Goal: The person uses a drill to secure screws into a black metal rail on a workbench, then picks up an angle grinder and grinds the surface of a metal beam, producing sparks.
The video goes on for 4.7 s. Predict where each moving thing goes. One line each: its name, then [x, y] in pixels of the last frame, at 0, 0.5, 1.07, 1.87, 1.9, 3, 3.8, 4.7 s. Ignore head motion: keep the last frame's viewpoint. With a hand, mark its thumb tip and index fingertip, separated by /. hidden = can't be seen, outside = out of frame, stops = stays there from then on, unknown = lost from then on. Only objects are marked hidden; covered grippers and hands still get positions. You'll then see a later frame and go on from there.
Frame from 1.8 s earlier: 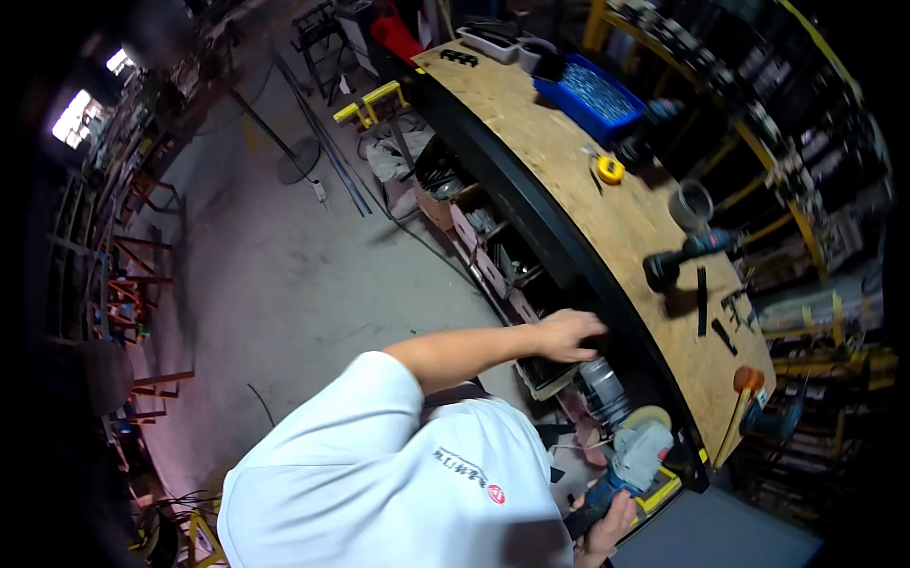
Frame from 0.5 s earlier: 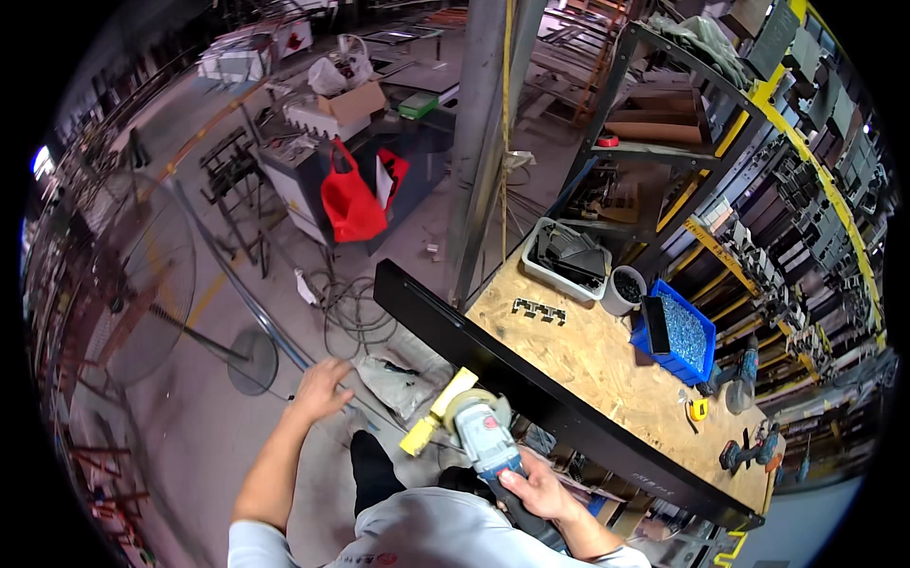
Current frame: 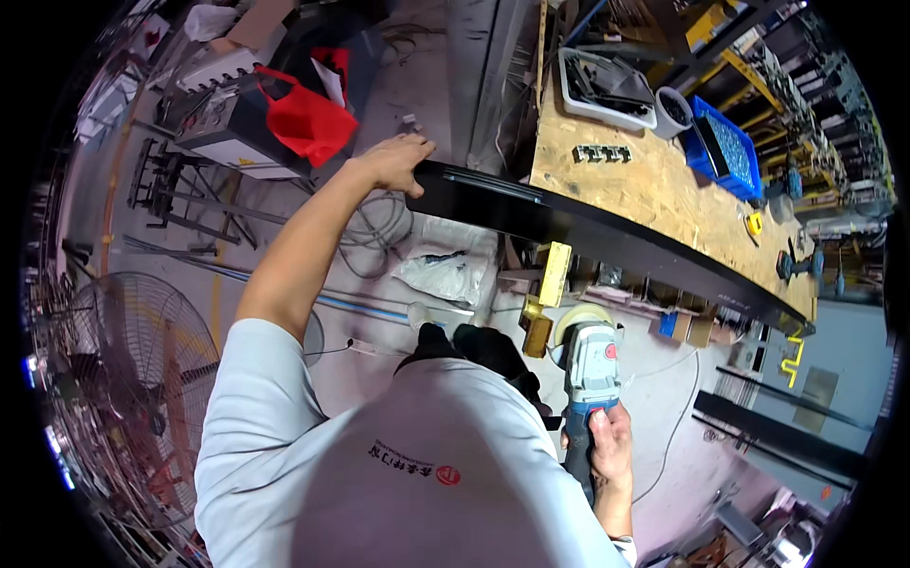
cordless angle grinder: [591, 398] [530, 377] [506, 320] [511, 300] stops
long black metal beam: [626, 247] [628, 245] [619, 252] [592, 244] stops
left hand: [414, 187]/[432, 144] [423, 191]/[430, 170] [418, 204]/[427, 174] [413, 205]/[419, 185] stops
right hand: [598, 409]/[583, 398] [533, 393]/[523, 380] [508, 321]/[496, 318] [519, 298]/[503, 307] [519, 298]/[503, 307] [510, 302]/[501, 305] [510, 306]/[508, 309] [514, 305]/[509, 312]

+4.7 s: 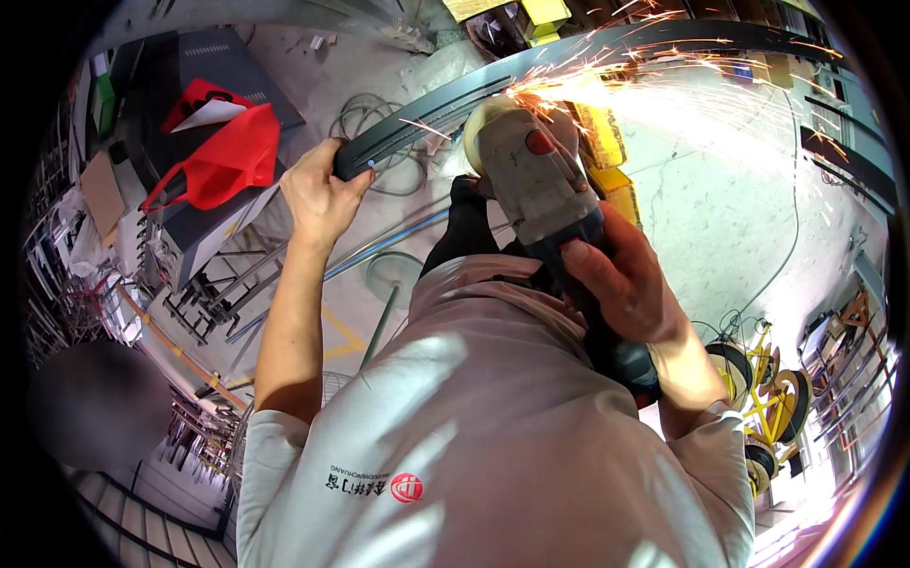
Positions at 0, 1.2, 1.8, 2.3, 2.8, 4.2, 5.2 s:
cordless angle grinder: [559, 233] [558, 232] [571, 233] [575, 234] [575, 227] [583, 226] [597, 228]
right hand: [568, 245]/[568, 239] [567, 248]/[557, 227] [579, 249]/[569, 230] [584, 249]/[577, 233] [585, 245]/[576, 234] [588, 250]/[567, 234] [606, 235]/[587, 229]

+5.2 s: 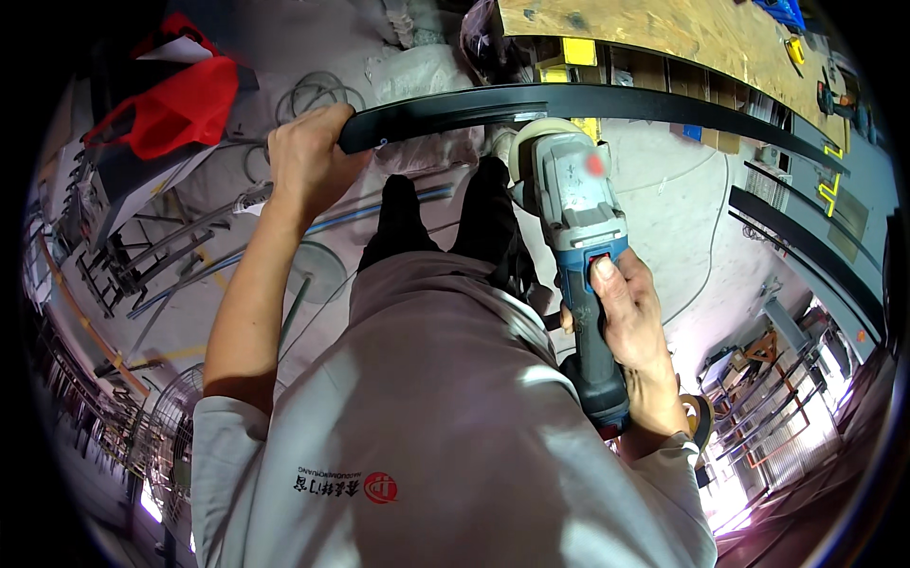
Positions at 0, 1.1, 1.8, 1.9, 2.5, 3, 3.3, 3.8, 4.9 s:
cordless angle grinder: [587, 248] [582, 242] [576, 239] [568, 256] [463, 279] [449, 269] [445, 266] [443, 267] [452, 263]
long black metal beam: [628, 102] [627, 102] [624, 101] [625, 103] [571, 101] [563, 101] stops
left hand: [356, 142]/[349, 123] [358, 143]/[349, 126] [355, 142]/[347, 127] [354, 145]/[346, 126] [339, 126]/[354, 113] [328, 120]/[352, 108] [319, 120]/[348, 114] stops
right hand: [602, 255]/[571, 247] [602, 248]/[565, 253] [594, 251]/[557, 251] [579, 267]/[549, 260] [461, 294]/[459, 268] [445, 282]/[443, 260] [442, 279]/[439, 258] [441, 279]/[438, 263] [452, 274]/[448, 253]

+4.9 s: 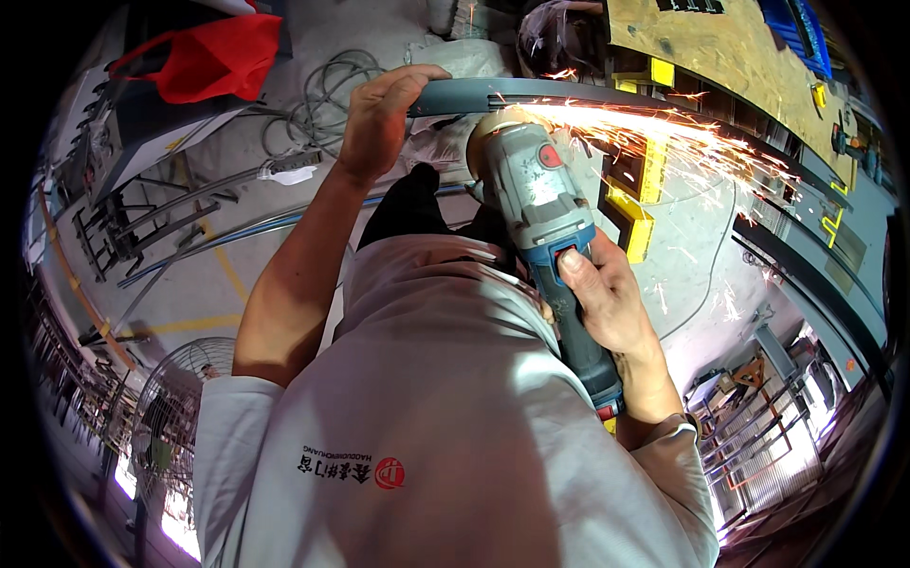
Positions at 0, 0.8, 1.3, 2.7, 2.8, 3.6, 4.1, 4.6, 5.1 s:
right hand: [567, 251]/[541, 235] [569, 250]/[542, 240] [576, 246]/[555, 235] [590, 242]/[554, 236] [590, 243]/[553, 235] [585, 242]/[552, 234] [579, 247]/[558, 239] [578, 251]/[562, 237] [574, 248]/[556, 241]

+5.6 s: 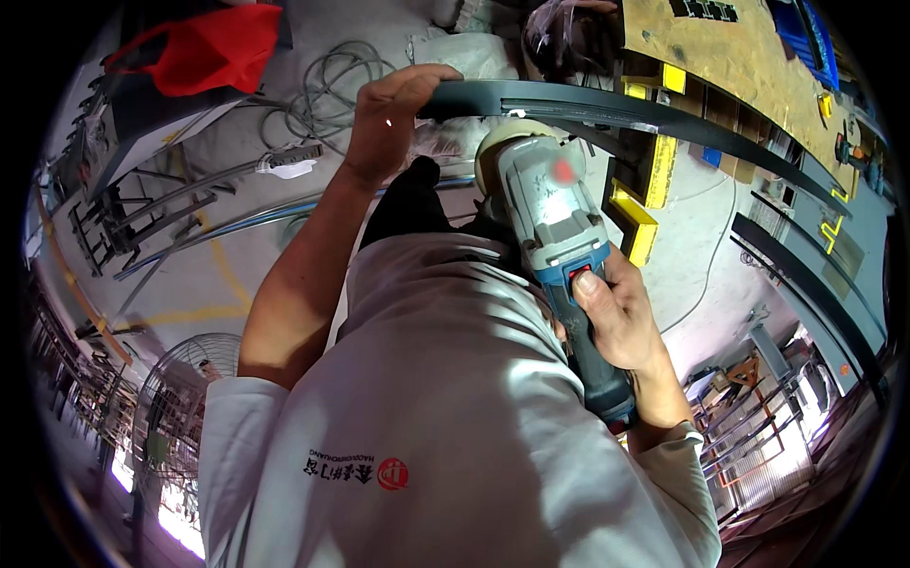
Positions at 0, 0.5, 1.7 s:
cordless angle grinder: [572, 264] [555, 257] [551, 253]
left hand: [431, 80]/[455, 80] [417, 74]/[451, 78] [405, 86]/[441, 73]
right hand: [578, 271]/[555, 253] [566, 267]/[539, 252] [558, 264]/[537, 251]

